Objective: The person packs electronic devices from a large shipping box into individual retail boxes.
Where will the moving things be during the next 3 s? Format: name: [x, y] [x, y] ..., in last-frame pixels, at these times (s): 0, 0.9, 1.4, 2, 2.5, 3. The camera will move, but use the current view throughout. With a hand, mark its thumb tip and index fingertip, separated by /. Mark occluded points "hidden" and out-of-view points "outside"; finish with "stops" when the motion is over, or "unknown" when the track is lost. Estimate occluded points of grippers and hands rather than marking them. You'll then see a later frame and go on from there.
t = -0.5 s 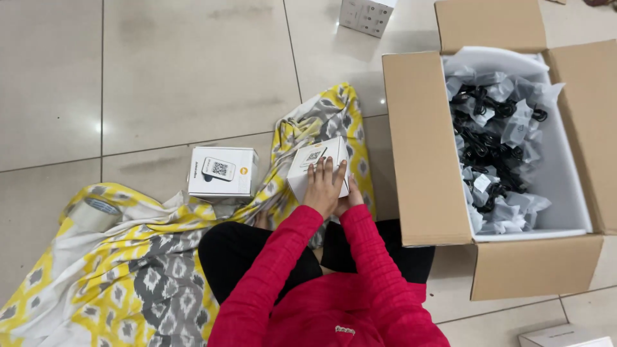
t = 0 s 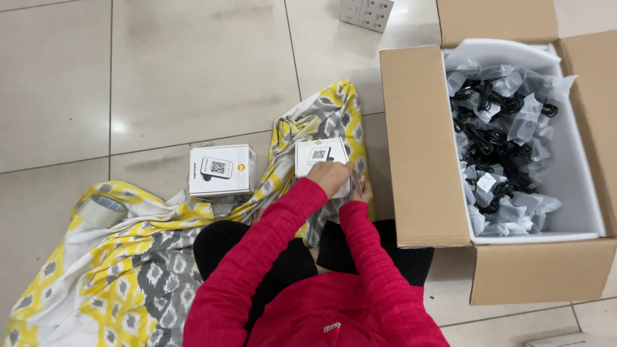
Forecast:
white retail box with hinged lid: [322, 169] [338, 174] [325, 176] [332, 174] [325, 170] [309, 191]
left hand: [342, 178]/[345, 168] [364, 95]/[372, 91] [329, 198]/[327, 165] [334, 195]/[333, 166] [323, 200]/[324, 195] [465, 165]/[466, 157]
right hand: [359, 177]/[352, 175] [331, 205]/[373, 185] [332, 208]/[346, 176] [333, 156]/[340, 137] [340, 176]/[345, 153] [501, 186]/[508, 178]

